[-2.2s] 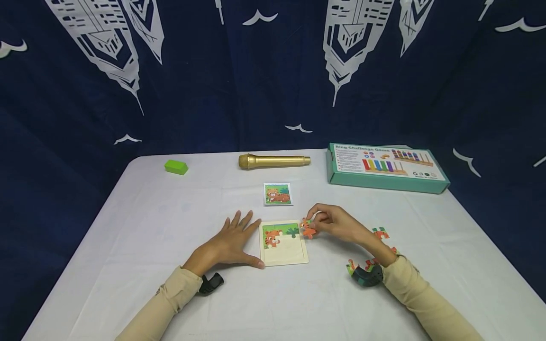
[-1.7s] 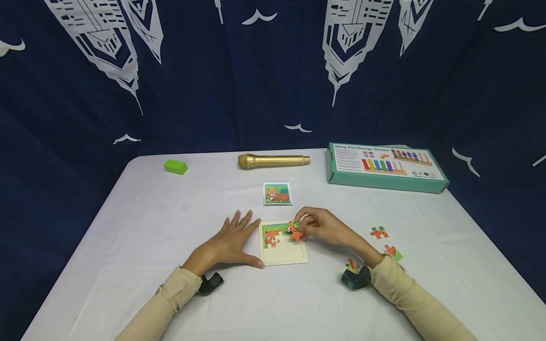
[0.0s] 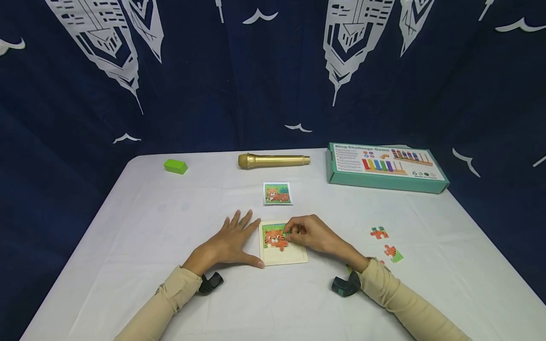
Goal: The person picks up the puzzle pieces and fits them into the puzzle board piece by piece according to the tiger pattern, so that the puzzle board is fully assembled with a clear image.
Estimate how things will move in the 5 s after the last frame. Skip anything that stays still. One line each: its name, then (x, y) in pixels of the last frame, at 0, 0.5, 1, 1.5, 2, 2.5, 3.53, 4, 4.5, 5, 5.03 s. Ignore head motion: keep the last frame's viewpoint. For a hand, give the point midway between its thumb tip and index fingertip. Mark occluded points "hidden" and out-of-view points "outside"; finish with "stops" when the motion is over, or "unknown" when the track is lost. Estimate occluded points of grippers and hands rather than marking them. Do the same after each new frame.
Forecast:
orange and teal tiger back puzzle piece: (380, 233) (380, 233) (380, 233) (380, 233) (380, 233) (380, 233) (380, 233) (380, 233) (378, 231) (373, 224) (373, 223)
right hand: (291, 237) (291, 238) (290, 240) (288, 240) (288, 238) (305, 225) (374, 225) (387, 233) (386, 233) (386, 226) (385, 225)

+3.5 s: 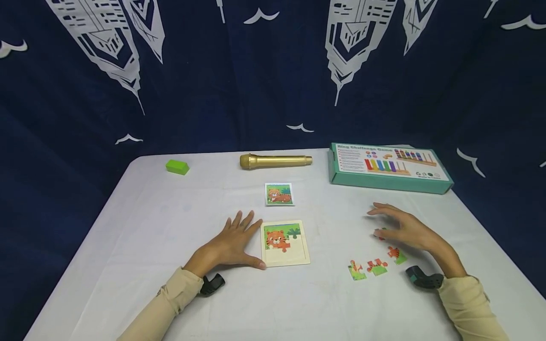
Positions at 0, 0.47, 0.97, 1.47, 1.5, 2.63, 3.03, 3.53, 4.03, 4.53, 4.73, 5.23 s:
orange and teal tiger back puzzle piece: (382, 234) (382, 234) (381, 233) (376, 226) (376, 225) (334, 219) (319, 225) (302, 235) (296, 240) stops
right hand: (377, 226) (390, 234) (389, 234) (389, 227) (388, 226) (345, 219) (331, 226) (312, 236) (305, 240) stops

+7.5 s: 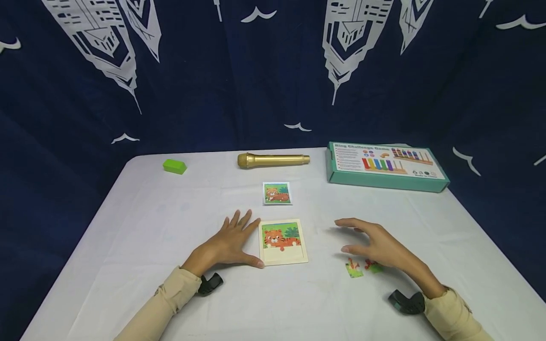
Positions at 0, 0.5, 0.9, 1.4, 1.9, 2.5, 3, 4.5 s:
green corner puzzle piece with tiger paw: (354, 269) (354, 269) (354, 267) (352, 264) (347, 255) (325, 235) (302, 237) (271, 250)
right hand: (344, 237) (356, 264) (356, 267) (356, 267) (352, 256) (330, 236) (307, 238) (277, 250)

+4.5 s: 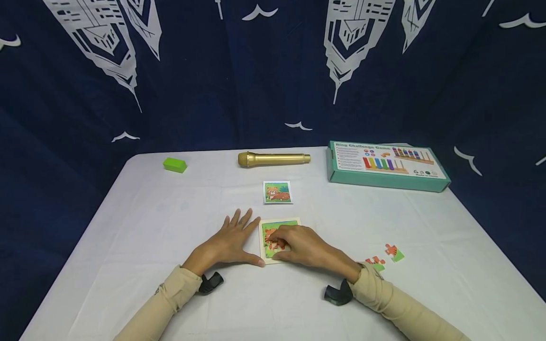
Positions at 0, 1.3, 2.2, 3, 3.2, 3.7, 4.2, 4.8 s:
right hand: (278, 249) (275, 241) (275, 236) unknown

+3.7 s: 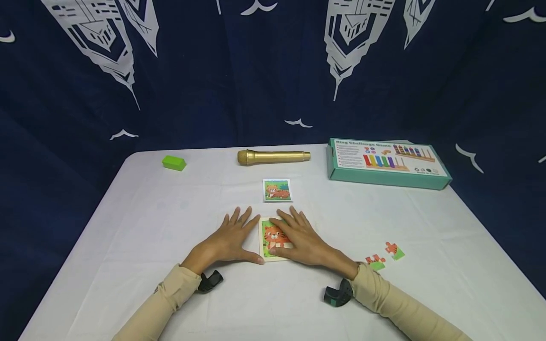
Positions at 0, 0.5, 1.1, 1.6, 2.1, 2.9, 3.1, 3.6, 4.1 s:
orange and green edge puzzle piece: (376, 261) (376, 261) (376, 261) (376, 261) (376, 261) (373, 261) (371, 255) (357, 236) (329, 231)

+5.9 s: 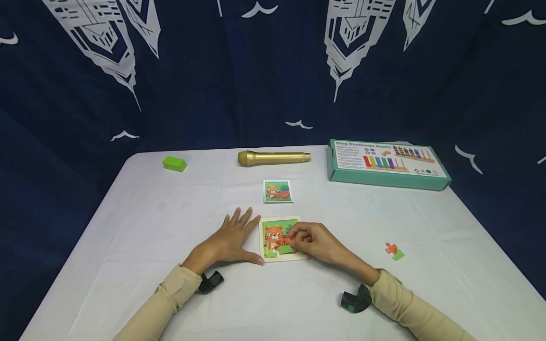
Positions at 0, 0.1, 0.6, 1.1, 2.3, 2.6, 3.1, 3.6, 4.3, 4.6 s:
right hand: (294, 242) (294, 242) (292, 245) (293, 247) (292, 245) (312, 237) (383, 234) (403, 254) stops

